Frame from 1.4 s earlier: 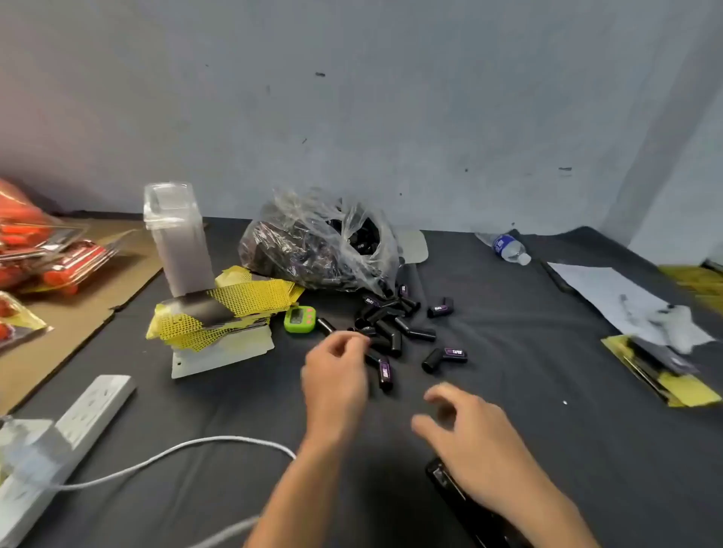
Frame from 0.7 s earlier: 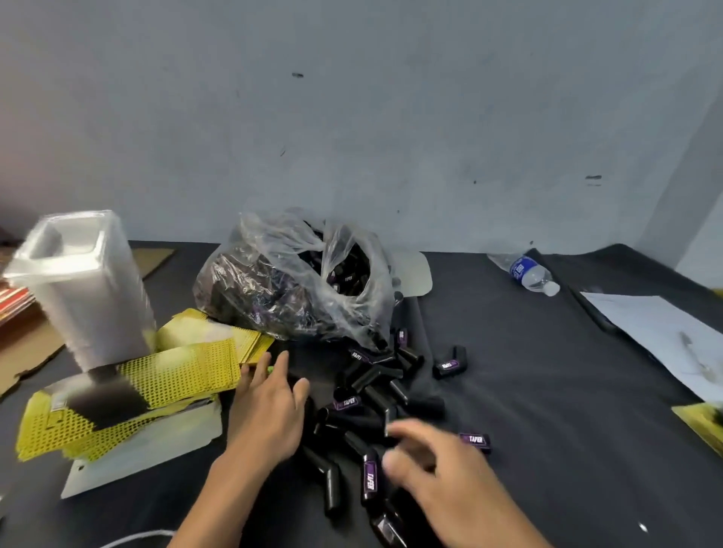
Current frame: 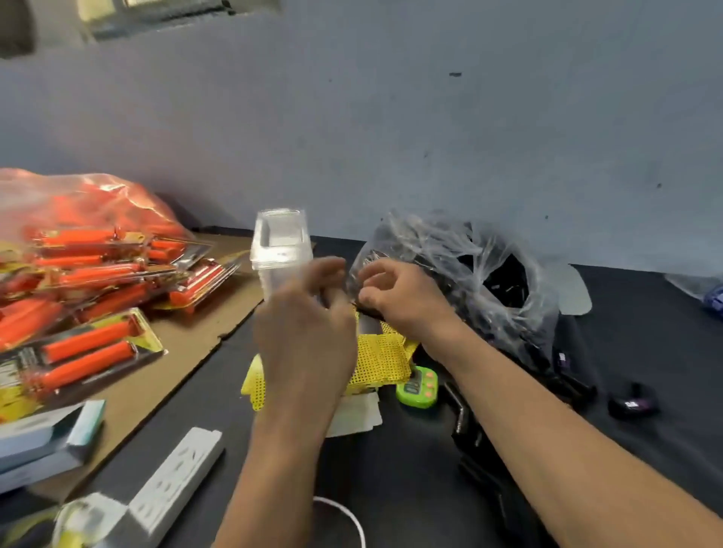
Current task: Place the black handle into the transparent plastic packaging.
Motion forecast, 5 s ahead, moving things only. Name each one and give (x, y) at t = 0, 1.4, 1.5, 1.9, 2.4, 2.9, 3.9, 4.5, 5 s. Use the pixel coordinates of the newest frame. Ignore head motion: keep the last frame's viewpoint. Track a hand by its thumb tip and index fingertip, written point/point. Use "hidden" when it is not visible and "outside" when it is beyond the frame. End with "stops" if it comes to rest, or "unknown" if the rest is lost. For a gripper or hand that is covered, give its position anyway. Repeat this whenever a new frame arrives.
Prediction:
clear plastic blister pack: (281, 235) (336, 201) (376, 231) (491, 475) (457, 449) (428, 460) (490, 490) (490, 492) (497, 493)
black angled handle: (486, 480) (486, 480) (486, 480) (486, 480) (486, 480) (486, 480) (556, 467) (536, 467) (513, 477)
left hand: (330, 281)/(342, 252) (328, 202)/(320, 199) (373, 232)/(353, 185) (471, 508)/(468, 399) (438, 494)/(420, 438) (414, 491)/(399, 413) (486, 536)/(470, 424) (503, 529)/(484, 416) (495, 545)/(488, 431)
right hand: (360, 297)/(356, 279) (358, 211)/(349, 216) (398, 251)/(385, 252) (520, 466)/(495, 464) outside/(600, 473) (569, 521)/(573, 467) (547, 479)/(551, 471) (535, 483)/(533, 465) (530, 499)/(511, 461)

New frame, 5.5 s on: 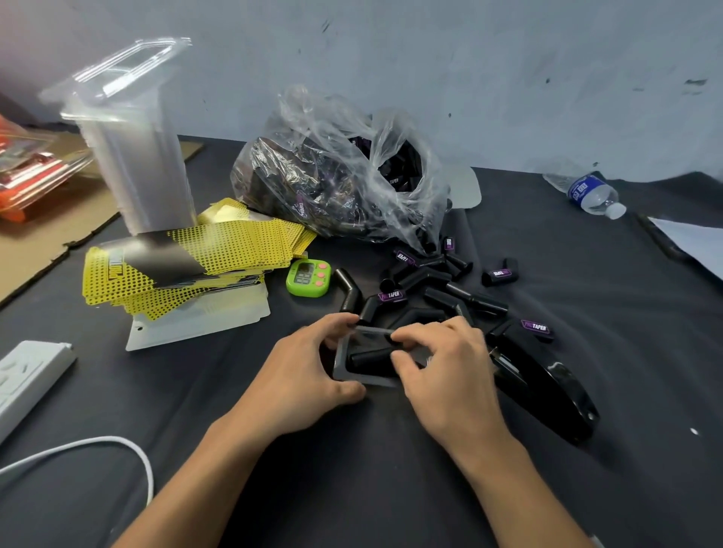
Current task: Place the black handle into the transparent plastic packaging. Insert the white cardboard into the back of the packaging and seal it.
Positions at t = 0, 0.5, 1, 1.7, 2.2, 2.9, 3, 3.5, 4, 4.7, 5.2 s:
clear plastic blister pack: (378, 357) (379, 354) (395, 316) (383, 334) (386, 336) (400, 358) (394, 360) (384, 367) (374, 366) (379, 362) (379, 362)
black angled handle: (378, 358) (379, 348) (388, 319) (375, 334) (394, 329) (380, 362) (382, 360) (382, 358) (373, 358) hidden hidden
left hand: (364, 393)/(361, 315) (371, 377)/(360, 305) (390, 371)/(363, 272) (382, 374)/(387, 296) (328, 321)/(343, 306) (345, 359)/(354, 304) (338, 368)/(355, 318) (365, 361)/(373, 332) (374, 354)/(368, 307) (314, 319)/(315, 333) (323, 331)/(307, 332)
right hand: (392, 351)/(389, 335) (389, 347)/(402, 348) (385, 329)/(378, 324) (399, 357)/(359, 342) (407, 336)/(398, 329) (351, 391)/(370, 342) (359, 391)/(378, 330) (391, 354)/(399, 344) (398, 342)/(392, 341) (207, 271)/(171, 241) (217, 248)/(198, 260)

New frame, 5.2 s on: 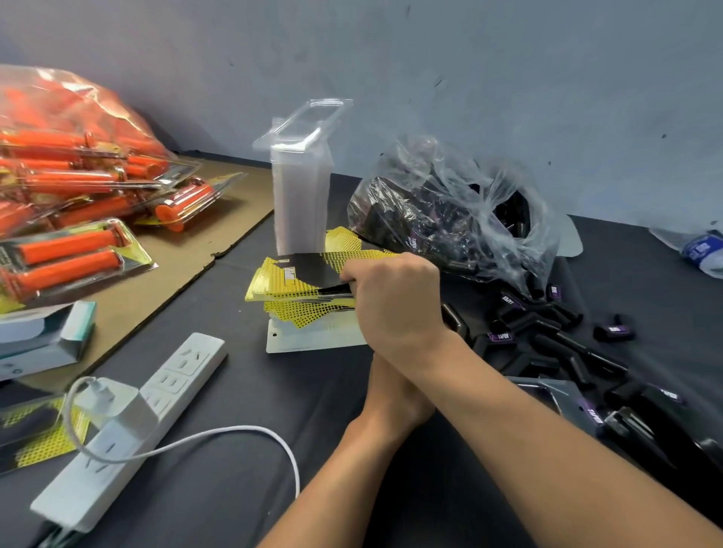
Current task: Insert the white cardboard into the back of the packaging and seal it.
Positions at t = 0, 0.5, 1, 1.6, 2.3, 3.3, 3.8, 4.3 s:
clear plastic blister pack: (542, 404) (542, 404) (542, 404) hidden hidden (544, 421) (461, 405) (459, 408)
black angled handle: hidden (511, 405) hidden hidden hidden (525, 413) (450, 400) (448, 401)
backing card, white with yellow and black front: (325, 273) (465, 296) (477, 362) (500, 373) (512, 399) (661, 321) (580, 439) (577, 464)
left hand: (442, 364)/(439, 363) (435, 358)/(448, 311) (506, 384)/(479, 316) (472, 346)/(476, 345) (455, 345)/(458, 333) (528, 465)/(519, 347) (418, 425)/(452, 364) (414, 420)/(453, 370)
right hand: (367, 277)/(347, 285) (491, 293)/(477, 295) (486, 407)/(501, 373) (547, 365)/(472, 394) (576, 374)/(515, 416) (637, 387)/(652, 304) (576, 469)/(556, 389) (582, 496)/(542, 412)

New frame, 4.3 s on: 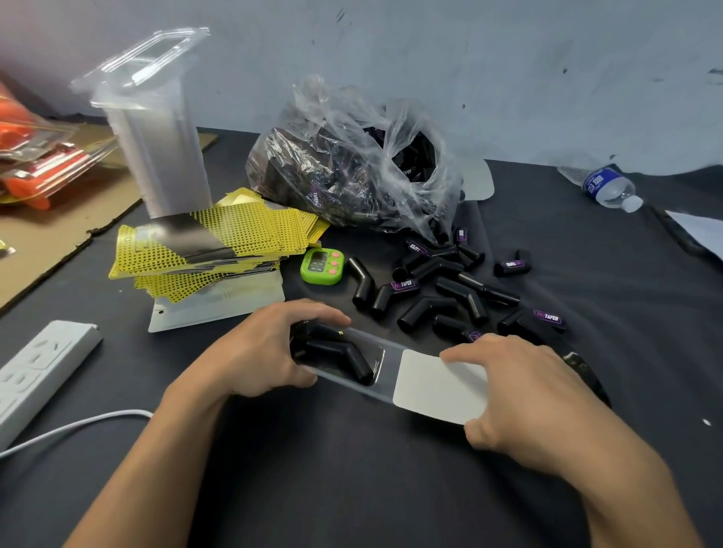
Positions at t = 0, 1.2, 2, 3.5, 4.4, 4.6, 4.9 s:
clear plastic blister pack: (348, 358) (367, 340) (356, 338) (368, 339) stops
black angled handle: (342, 353) (365, 343) (351, 338) (368, 344) (359, 352) stops
backing card, white with yellow and black front: (463, 392) (453, 370) (470, 364) (471, 384) (467, 377) stops
left hand: (312, 377)/(349, 322) (372, 381)/(370, 364) (343, 368)/(353, 360) (400, 388)/(404, 306) (380, 380)/(386, 370) stops
right hand: (464, 420)/(433, 349) (444, 403)/(431, 331) (474, 392)/(450, 330) (463, 414)/(459, 353) (457, 399)/(450, 346) (463, 399)/(452, 346) (453, 406)/(447, 347)

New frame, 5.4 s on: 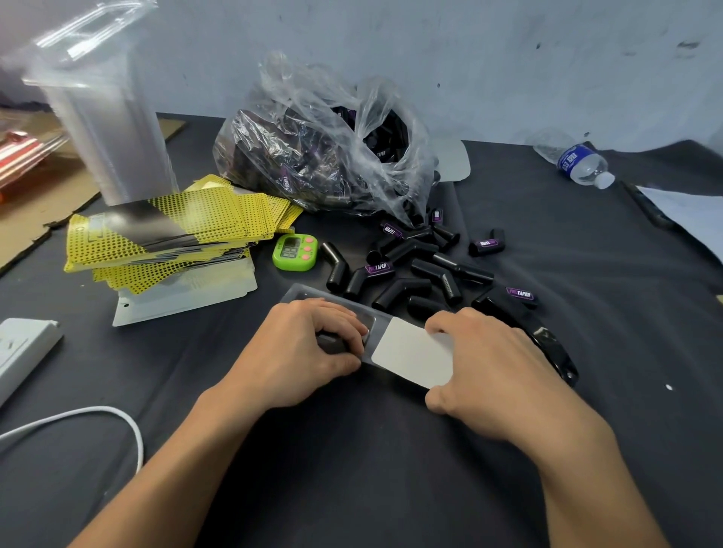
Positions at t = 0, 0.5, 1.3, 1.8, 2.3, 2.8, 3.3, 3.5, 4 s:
black angled handle: (333, 338) (328, 338) (327, 339) (325, 334) (345, 321) (342, 326) (337, 329) stops
backing card, white with yellow and black front: (441, 362) (448, 361) (437, 354) (461, 340) (465, 348) (454, 367) (445, 358) (442, 354) (437, 352)
left hand: (356, 368)/(360, 360) (347, 364)/(354, 358) (347, 366)/(354, 360) (345, 359)/(351, 353) (373, 357)/(377, 276) (367, 368)/(380, 294) (361, 374)/(380, 303) (359, 375)/(382, 302) (366, 364)/(354, 348)
right hand: (423, 387)/(422, 324) (432, 381)/(418, 332) (426, 381)/(399, 330) (454, 388)/(439, 289) (464, 317)/(424, 298) (443, 337)/(415, 331) (435, 337)/(406, 339) (430, 334)/(405, 336) (428, 325)/(404, 326)

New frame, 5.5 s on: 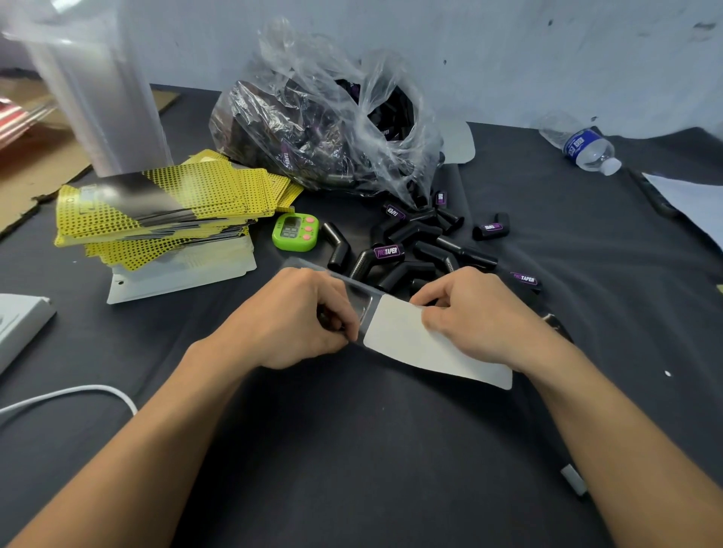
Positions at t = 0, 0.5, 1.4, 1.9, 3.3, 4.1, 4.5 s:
clear plastic blister pack: (337, 297) (336, 296) (320, 275) (334, 269) (323, 240) (323, 234) (323, 232)
black angled handle: (330, 313) (329, 313) hidden hidden (320, 240) (322, 236) (320, 231)
backing card, white with yellow and black front: (438, 342) (433, 341) (417, 337) (418, 360) (398, 304) stops
left hand: (343, 340)/(358, 341) (341, 341)/(360, 343) (333, 331)/(351, 334) (333, 330)/(345, 330) (313, 225)/(342, 234) (321, 232)/(346, 231) (326, 229)/(345, 226)
right hand: (427, 308)/(406, 310) (424, 310)/(407, 315) (368, 324)/(410, 319) (383, 313)/(389, 319) (380, 331)/(381, 286) (377, 338)/(375, 292) (373, 333)/(373, 292)

